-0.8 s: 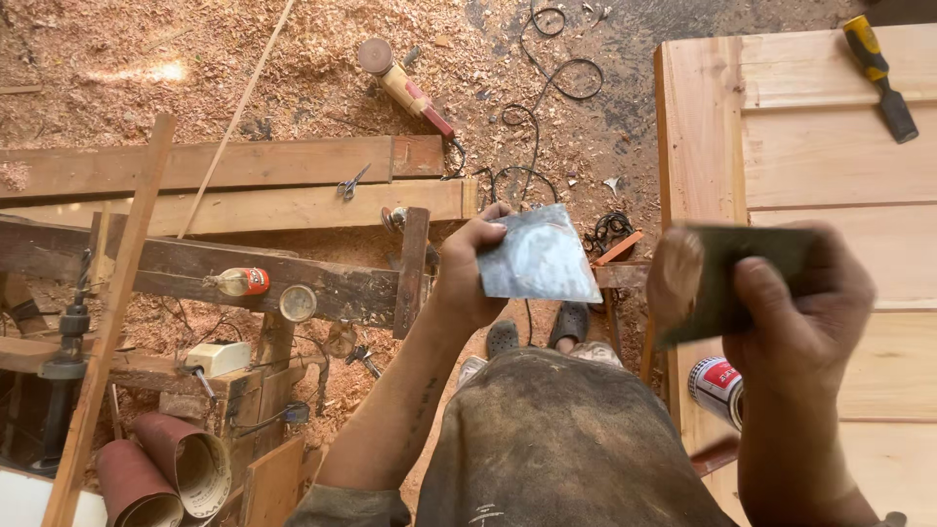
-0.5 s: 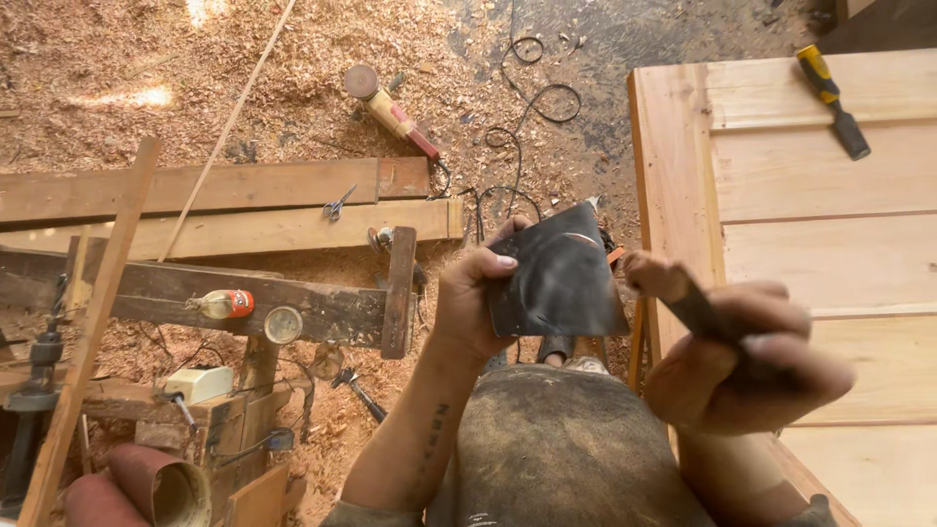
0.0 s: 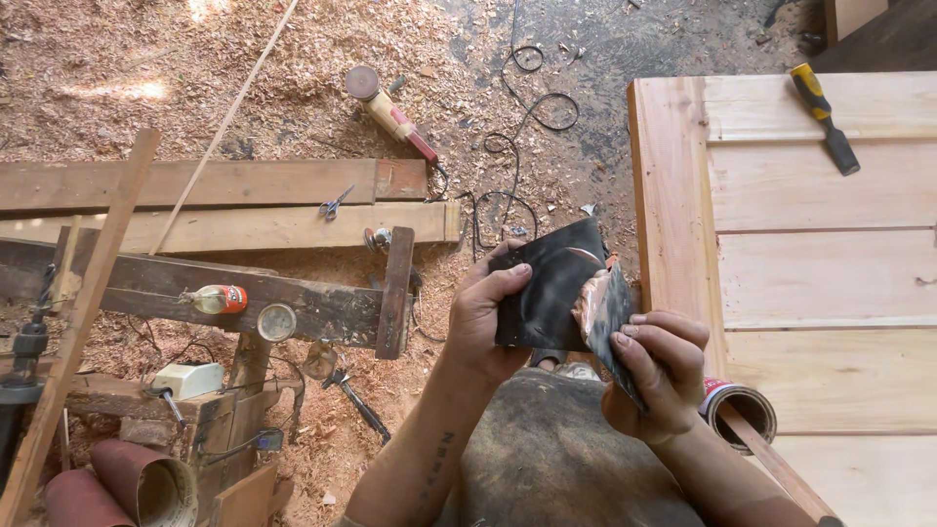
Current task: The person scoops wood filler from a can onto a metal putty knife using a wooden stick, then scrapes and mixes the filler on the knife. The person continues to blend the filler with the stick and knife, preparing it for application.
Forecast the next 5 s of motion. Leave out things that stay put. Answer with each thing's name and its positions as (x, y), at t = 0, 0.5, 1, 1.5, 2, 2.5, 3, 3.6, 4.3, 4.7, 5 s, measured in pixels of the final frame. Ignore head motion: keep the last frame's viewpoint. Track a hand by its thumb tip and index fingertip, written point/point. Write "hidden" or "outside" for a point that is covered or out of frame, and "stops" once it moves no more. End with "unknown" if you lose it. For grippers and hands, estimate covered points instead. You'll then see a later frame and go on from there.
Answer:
square metal scraper blade: (550, 288) (521, 283) (507, 316) (532, 353) (539, 352) (544, 342) (544, 326) (522, 315) (472, 328) (465, 328) (459, 321)
dark metal scraper blade: (615, 331) (600, 326) (664, 304) (653, 320) (654, 337) (651, 360) (643, 373) (595, 332) (542, 363) (536, 344) (528, 336)
left hand: (522, 266)/(529, 243) (491, 269)/(492, 248) (481, 283)/(496, 261) (521, 314)/(542, 299) (530, 311)/(546, 303) (529, 305)/(544, 298) (527, 294)/(532, 290) (499, 298)/(501, 285) (448, 319)/(451, 309) (445, 320)/(446, 311) (442, 313)/(443, 304)
right hand: (616, 347)/(617, 334) (600, 337)/(603, 320) (675, 279)/(689, 251) (643, 304)/(640, 261) (644, 321)/(643, 290) (638, 343)/(636, 314) (629, 351)/(625, 329) (623, 343)/(605, 311) (542, 383)/(513, 360) (526, 380)/(521, 352) (526, 365)/(503, 344)

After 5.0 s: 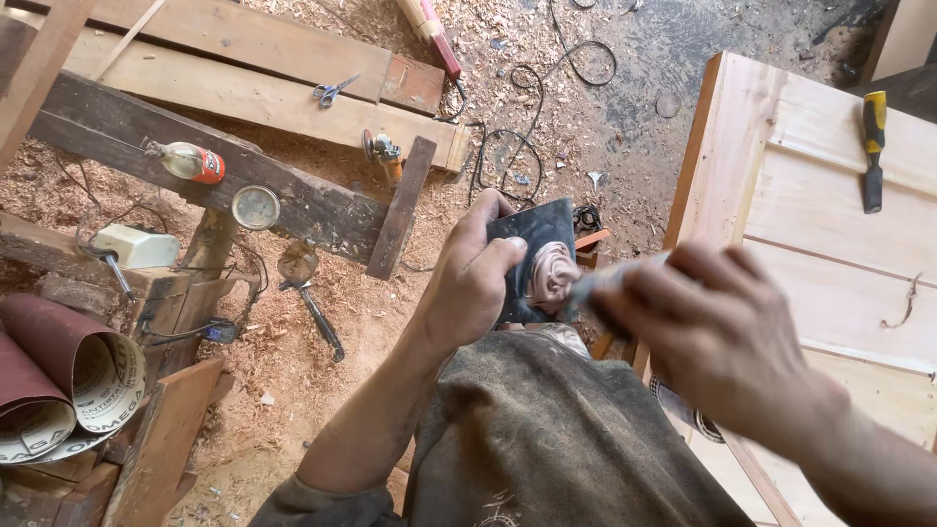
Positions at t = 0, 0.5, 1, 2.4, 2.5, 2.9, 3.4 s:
square metal scraper blade: (530, 261) (537, 256) (546, 262) (511, 184) (514, 160) (599, 20) outside
dark metal scraper blade: (618, 297) (610, 304) (614, 306) (624, 245) (629, 216) (654, 51) outside
left hand: (515, 247)/(514, 237) (525, 231)/(523, 225) (530, 237)/(526, 229) (476, 155)/(492, 140) (481, 134)/(496, 120) outside outside
right hand: (604, 327)/(587, 299) (621, 318)/(581, 297) (638, 323)/(596, 302) (633, 280)/(614, 232) (649, 238)/(640, 199) (663, 16)/(643, 17) outside

